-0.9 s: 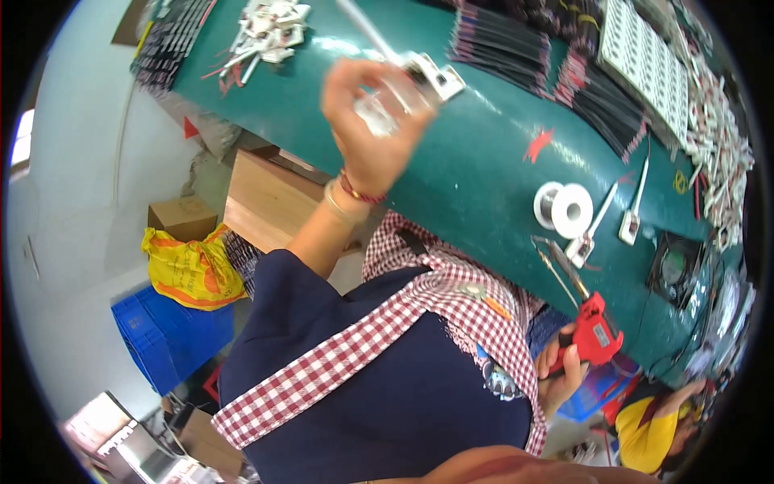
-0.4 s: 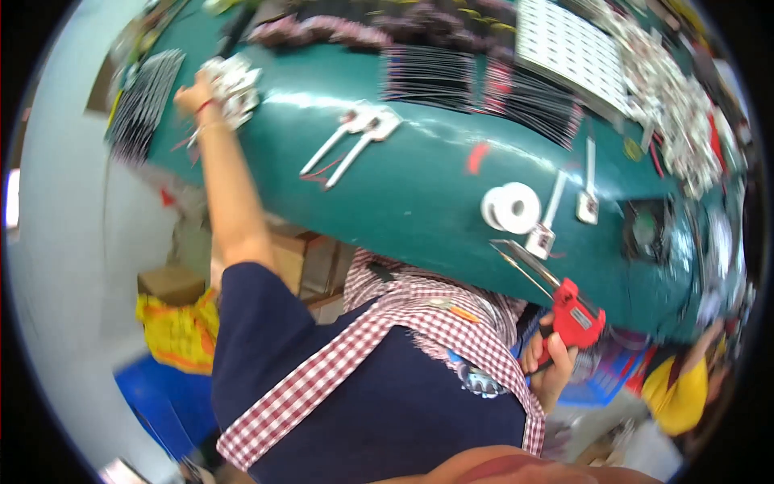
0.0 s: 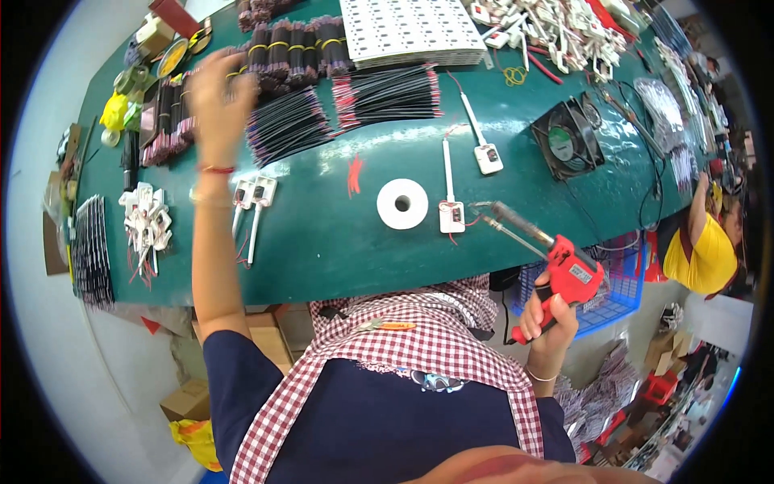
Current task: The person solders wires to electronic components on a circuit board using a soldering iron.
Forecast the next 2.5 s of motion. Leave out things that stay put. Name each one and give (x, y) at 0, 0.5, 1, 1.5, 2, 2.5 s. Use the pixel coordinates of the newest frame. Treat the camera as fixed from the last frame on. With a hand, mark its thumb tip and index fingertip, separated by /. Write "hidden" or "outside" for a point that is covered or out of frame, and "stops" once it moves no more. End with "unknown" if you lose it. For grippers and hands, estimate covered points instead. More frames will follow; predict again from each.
red soldering gun: (571, 271) (595, 281) (599, 274) (596, 269) (578, 257) (580, 257)
pair of white plastic components with stems and wires: hidden hidden (504, 10) (310, 163) (294, 256) (301, 250)
left hand: (248, 83)/(236, 65) (505, 48)/(509, 32) (497, 15)/outside (309, 171)/(277, 113) (294, 253)/(270, 229) (295, 228)/(286, 219)
right hand: (561, 295)/(542, 279) (584, 299)/(569, 281) (589, 290)/(574, 272) (584, 285)/(567, 266) (571, 278)/(548, 254) (571, 276)/(548, 253)

